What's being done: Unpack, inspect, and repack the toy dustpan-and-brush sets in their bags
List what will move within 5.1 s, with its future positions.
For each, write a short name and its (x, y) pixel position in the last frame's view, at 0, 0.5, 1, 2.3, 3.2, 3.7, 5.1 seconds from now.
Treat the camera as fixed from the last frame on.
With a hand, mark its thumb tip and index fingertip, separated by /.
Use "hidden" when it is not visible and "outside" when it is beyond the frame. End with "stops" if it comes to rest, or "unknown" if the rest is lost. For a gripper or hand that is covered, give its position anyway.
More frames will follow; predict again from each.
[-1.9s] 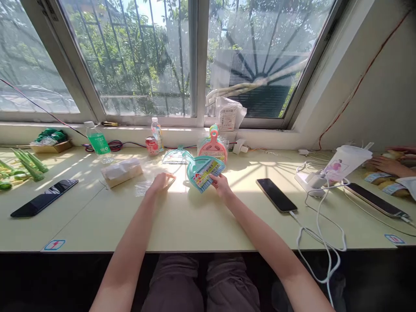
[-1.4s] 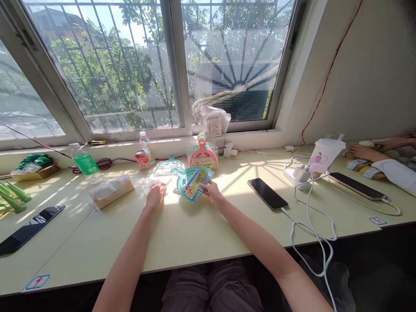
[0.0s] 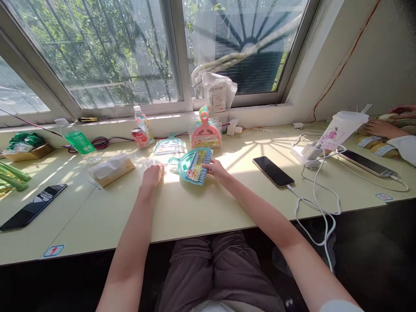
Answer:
teal dustpan-and-brush set with label: (194, 166) (191, 169) (192, 170) (193, 158) (198, 158) (201, 151) (204, 155)
clear plastic bag: (155, 171) (151, 173) (158, 173) (171, 143) (187, 149) (200, 146) (203, 151)
left hand: (161, 171)/(164, 168) (156, 169)/(155, 170) (162, 165)/(162, 168) (162, 153)/(144, 148) (186, 157)/(189, 157) (191, 156)/(197, 156) (201, 166)/(203, 160)
right hand: (201, 166)/(202, 162) (199, 169)/(199, 164) (199, 169)/(198, 165) (197, 162)/(201, 160) (203, 161)/(207, 158) (206, 157)/(209, 154) (204, 160)/(207, 158)

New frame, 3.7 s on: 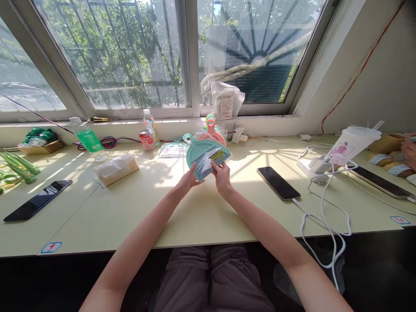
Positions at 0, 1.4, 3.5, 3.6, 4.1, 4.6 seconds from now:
left hand: (196, 162)/(202, 162) (205, 173)/(208, 167) unknown

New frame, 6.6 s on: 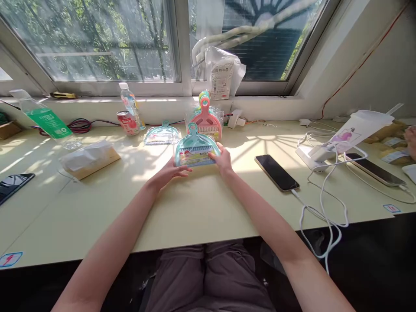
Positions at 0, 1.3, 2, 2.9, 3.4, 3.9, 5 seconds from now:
teal dustpan-and-brush set with label: (196, 150) (205, 125) stops
clear plastic bag: (196, 150) (205, 125) stops
teal toy dustpan: (162, 135) (162, 135) (162, 133) (169, 162) (181, 149) (191, 152) (188, 154)
teal toy brush: (162, 136) (162, 136) (162, 134) (170, 163) (181, 149) (191, 152) (189, 154)
colorful paper label card: (161, 140) (161, 140) (161, 139) (169, 168) (184, 156) (196, 159) (200, 161)
clear plastic bag: (162, 135) (162, 135) (162, 133) (168, 163) (180, 150) (188, 155) hidden
left hand: (187, 163)/(190, 155) (190, 138)/(188, 133) (176, 141)/(174, 139) (160, 161)/(160, 159) (169, 150)/(173, 144) (172, 149)/(178, 156) unknown
right hand: (207, 150)/(211, 143) (217, 135)/(221, 125) (215, 136)/(220, 125) (184, 167)/(186, 154) (188, 157)/(189, 167) (198, 158)/(202, 154) (203, 158)/(203, 148)

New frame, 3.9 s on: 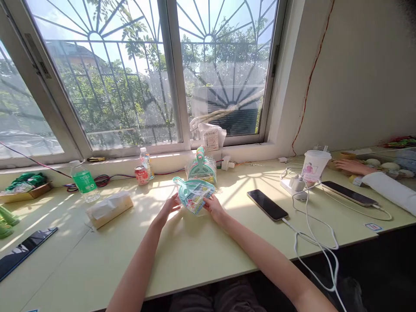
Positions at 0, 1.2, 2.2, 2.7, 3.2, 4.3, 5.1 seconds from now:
teal toy dustpan: (195, 194) (192, 196) (195, 204) (199, 201) (188, 197) (216, 215) (213, 212)
teal toy brush: (195, 194) (193, 196) (195, 204) (199, 204) hidden (218, 217) (215, 215)
colorful paper label card: (200, 198) (202, 199) (251, 180) (275, 190) stops
clear plastic bag: (193, 196) hidden (85, 290) stops
right hand: (201, 198)/(204, 195) (205, 198)/(204, 189) (245, 180)/(239, 180) (197, 200)/(199, 196) unknown

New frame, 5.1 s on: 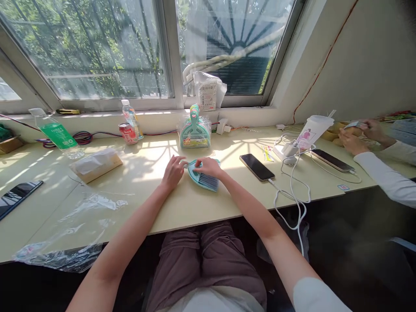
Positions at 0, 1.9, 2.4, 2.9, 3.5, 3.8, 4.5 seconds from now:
teal toy dustpan: (203, 173) (172, 157) (174, 159) (174, 157) (189, 161) (186, 158) (177, 151)
teal toy brush: (205, 176) (173, 157) (175, 160) (175, 157) (189, 159) (186, 157) (178, 150)
colorful paper label card: (267, 153) (260, 147) (264, 145) (267, 144) (185, 164) (186, 167) (180, 158)
left hand: (182, 168)/(188, 162) (170, 160)/(169, 156) (171, 162)/(170, 160) (171, 162)/(168, 159) (178, 162)/(179, 160) unknown
right hand: (194, 170)/(196, 168) (258, 151)/(260, 149) unknown

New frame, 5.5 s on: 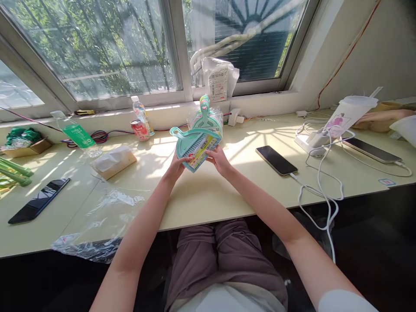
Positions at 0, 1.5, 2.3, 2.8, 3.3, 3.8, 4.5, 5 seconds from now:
teal toy dustpan: (196, 146) (199, 151) (198, 152) (204, 149) (205, 150) (198, 157) (194, 162) (196, 149)
teal toy brush: (196, 145) (199, 149) (197, 150) (204, 147) (205, 148) (198, 156) (193, 161) (195, 149)
colorful paper label card: (200, 152) (202, 155) (200, 154) (207, 152) (208, 152) (204, 157) (199, 163) (200, 153)
clear plastic bag: (101, 225) (101, 225) (101, 225) (117, 205) (170, 169) (162, 168) (177, 161) (192, 142)
left hand: (193, 157)/(187, 141) (188, 159)/(188, 148) (183, 154)/(183, 147) (158, 194)/(158, 189) (174, 164)/(174, 164) (162, 162)/(161, 163) (185, 160)/(181, 153) (183, 152)/(187, 150)
right hand: (204, 149)/(206, 143) (204, 155)/(205, 152) (203, 157)/(205, 153) (207, 154)/(210, 151) (209, 154)/(211, 151) (205, 159)/(204, 155) (198, 165)/(198, 160) (199, 157)/(202, 155)

